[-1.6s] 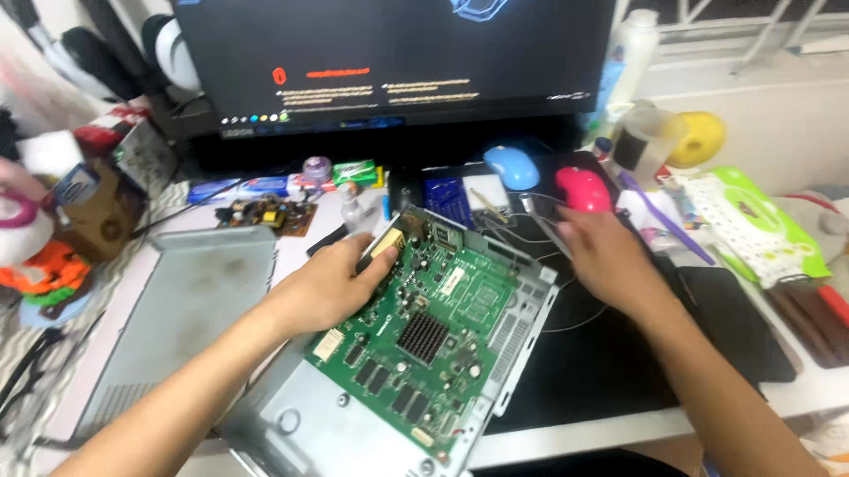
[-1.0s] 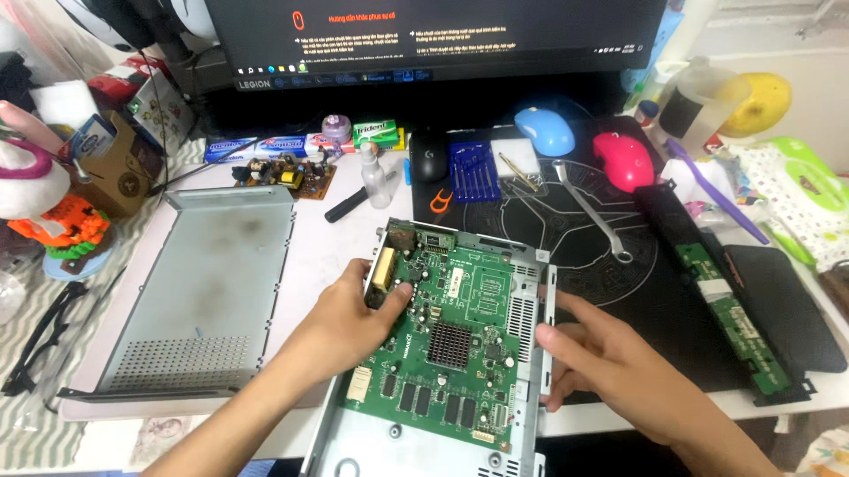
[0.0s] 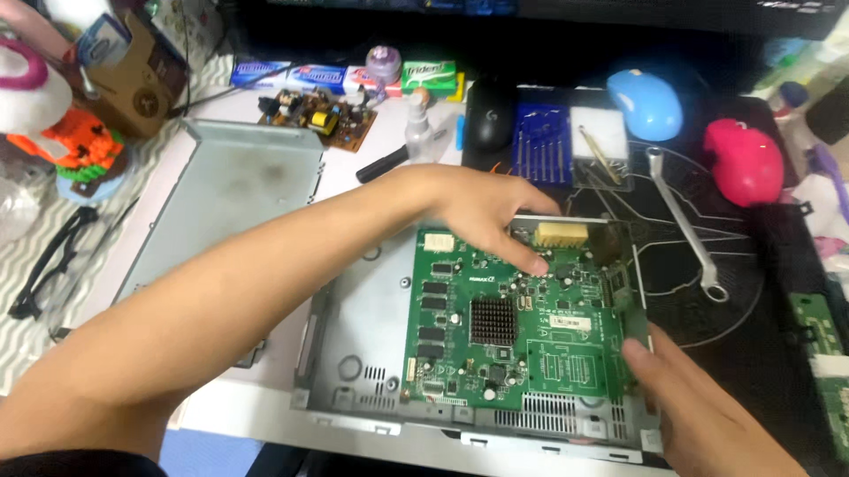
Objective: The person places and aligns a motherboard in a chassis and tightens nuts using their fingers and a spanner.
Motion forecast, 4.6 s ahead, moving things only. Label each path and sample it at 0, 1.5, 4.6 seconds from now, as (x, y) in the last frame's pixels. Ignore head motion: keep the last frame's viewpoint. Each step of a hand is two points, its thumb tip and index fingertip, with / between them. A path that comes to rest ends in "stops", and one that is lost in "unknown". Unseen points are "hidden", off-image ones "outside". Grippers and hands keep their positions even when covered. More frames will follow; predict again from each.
open metal chassis tray: (475, 331) (477, 311) (481, 326)
green motherboard: (517, 315) (489, 307) (504, 307)
left hand: (543, 272)/(548, 248) (386, 382)/(363, 376) (410, 375)/(386, 383)
right hand: (582, 312)/(549, 275) (506, 406)/(519, 390) (518, 119)/(539, 119)

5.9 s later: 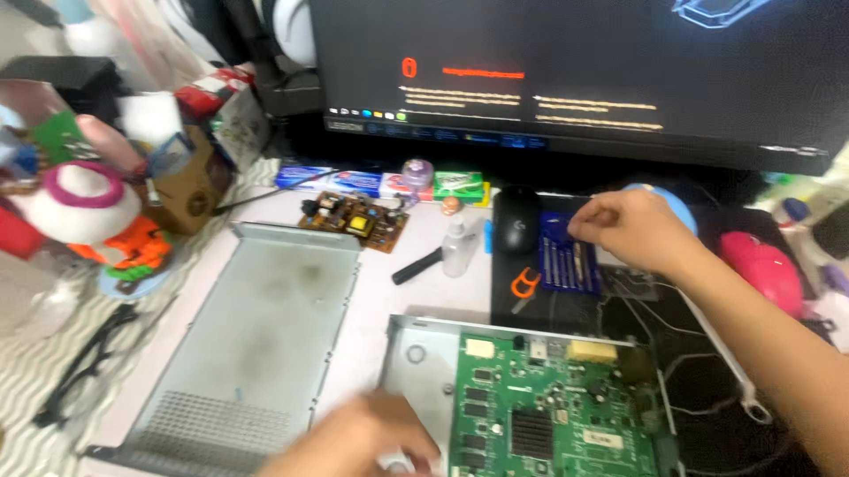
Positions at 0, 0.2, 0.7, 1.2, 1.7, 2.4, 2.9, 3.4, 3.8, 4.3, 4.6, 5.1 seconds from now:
black-handled screwdriver: (424, 262) (424, 262) (422, 263) (324, 296) (375, 378) (434, 391) (454, 427) (453, 414) (453, 406) (442, 426) (446, 443) (451, 450)
left hand: (429, 468)/(432, 469) (397, 302)/(402, 294) (401, 288)/(396, 277) (269, 280)/(280, 293) (398, 375)/(405, 382) (457, 397)/(486, 369) (449, 438)/(470, 381) (459, 446)/(464, 361) (461, 444)/(471, 359) outside/(481, 406) outside/(477, 452) outside/(476, 445)
right hand: (573, 230)/(575, 230) (627, 234)/(622, 231) (644, 273)/(642, 270) (630, 272)/(637, 267) (647, 278)/(647, 264) (647, 406)/(646, 407) (645, 398)/(643, 401) (642, 401)/(639, 397) (646, 399)/(642, 398) (707, 440)/(692, 436) (718, 467)/(697, 453) outside

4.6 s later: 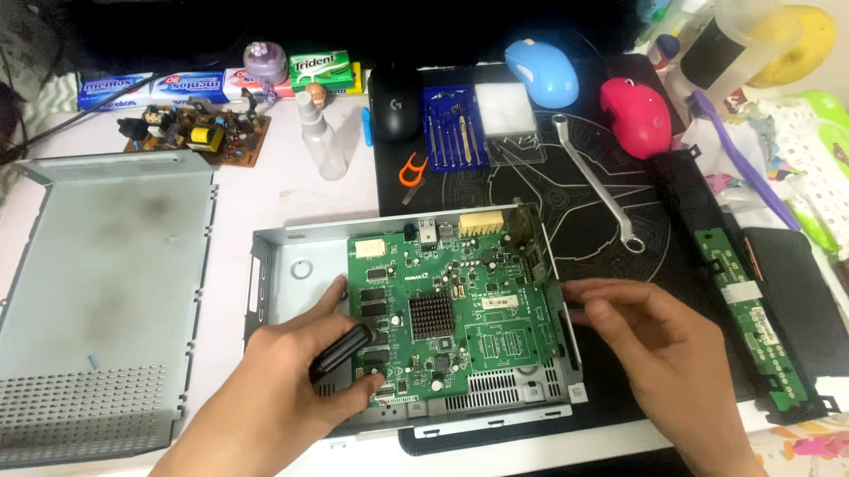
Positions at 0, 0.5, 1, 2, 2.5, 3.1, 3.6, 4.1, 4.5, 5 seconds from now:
black-handled screwdriver: (337, 355) (342, 361) (335, 355) (340, 371) (335, 371) (325, 324) (327, 323) (324, 322) stops
tiny metal screw: hidden (596, 314) (575, 343) (557, 355) (600, 320) (589, 327) (563, 332) hidden hidden hidden
left hand: (375, 383)/(372, 355) (369, 390)/(368, 349) (365, 420)/(363, 343) (367, 413)/(365, 365) (371, 411)/(375, 367) (336, 383)/(357, 280) (337, 388)/(351, 278) (335, 378)/(346, 250) (335, 376)/(345, 242) (334, 373)/(333, 229)
right hand: (593, 306)/(577, 298) (608, 322)/(600, 316) (583, 350)/(579, 347) (566, 363)/(562, 356) (606, 333)/(599, 322) (596, 338)/(594, 322) (571, 343)/(563, 323) (537, 377)/(515, 364) (516, 365)/(515, 368) (507, 378)/(506, 374)

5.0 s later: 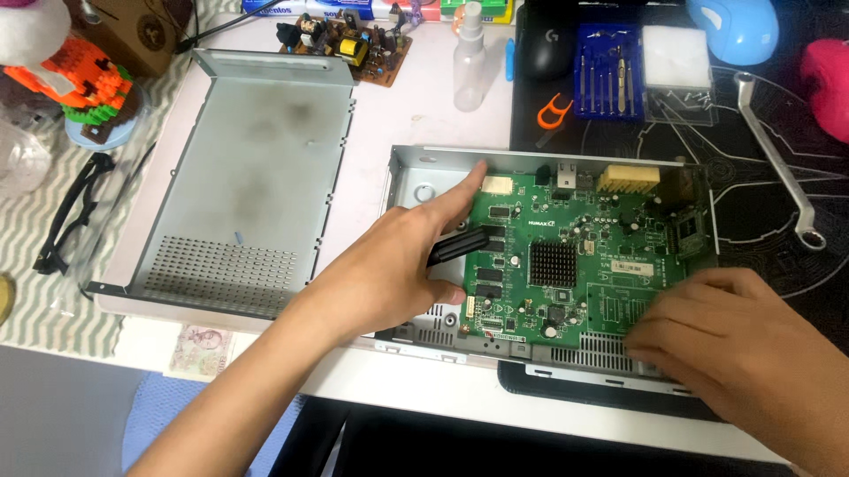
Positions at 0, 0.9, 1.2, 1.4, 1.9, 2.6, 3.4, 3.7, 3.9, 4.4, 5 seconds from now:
open metal chassis tray: (544, 262) (542, 264) (542, 264) (544, 266) (542, 276) (548, 280) (541, 271) (539, 267) (544, 274) (551, 319) (551, 319)
green motherboard: (570, 258) (571, 259) (571, 259) (573, 262) (579, 274) (589, 282) stops
black-handled screwdriver: (455, 246) (456, 244) (455, 241) (455, 241) (443, 235) (393, 296) (393, 341) (414, 347) (404, 345) (433, 350) (524, 349)
tiny metal screw: hidden hidden hidden hidden hidden (732, 323) (748, 295) (751, 293) (760, 290) (711, 289) (621, 357)
left hand: (456, 302)/(483, 159) (465, 305)/(477, 163) (465, 309)/(470, 166) (464, 309)/(471, 169) (467, 291)/(472, 203) (442, 294)/(438, 325) (430, 397)/(425, 350) (398, 367)/(406, 352) (415, 377)/(413, 356) (488, 336)/(495, 352) (605, 354)/(598, 364)
right hand: (634, 352)/(630, 349) (643, 351)/(635, 341) (651, 355)/(637, 344) (648, 356)/(636, 347) (707, 368)/(684, 351) (747, 335)/(740, 329) (755, 307)/(749, 301) (759, 304)/(755, 296) (764, 304)/(762, 293) (722, 310)/(721, 300) (633, 378)/(625, 356)

